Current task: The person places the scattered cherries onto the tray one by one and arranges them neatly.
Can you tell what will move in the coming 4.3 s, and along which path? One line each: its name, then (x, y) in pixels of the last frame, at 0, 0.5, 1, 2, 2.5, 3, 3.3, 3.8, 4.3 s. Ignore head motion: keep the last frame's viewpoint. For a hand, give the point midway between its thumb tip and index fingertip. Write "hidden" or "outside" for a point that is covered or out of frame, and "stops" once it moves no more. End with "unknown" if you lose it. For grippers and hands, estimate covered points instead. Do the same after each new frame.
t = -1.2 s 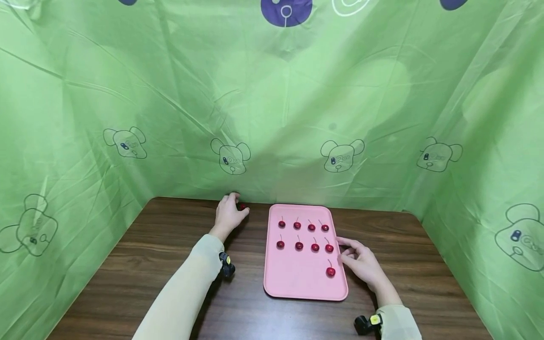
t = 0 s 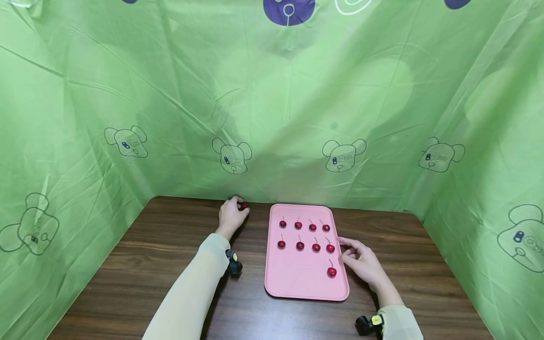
red cherry with stem: (242, 206) (243, 207) (243, 206) (261, 210) (286, 228) (302, 246) (309, 253) (315, 263) (316, 268)
left hand: (243, 206) (245, 207) (244, 207) (261, 212) (286, 231) (303, 249) (310, 258) (315, 269) (316, 274)

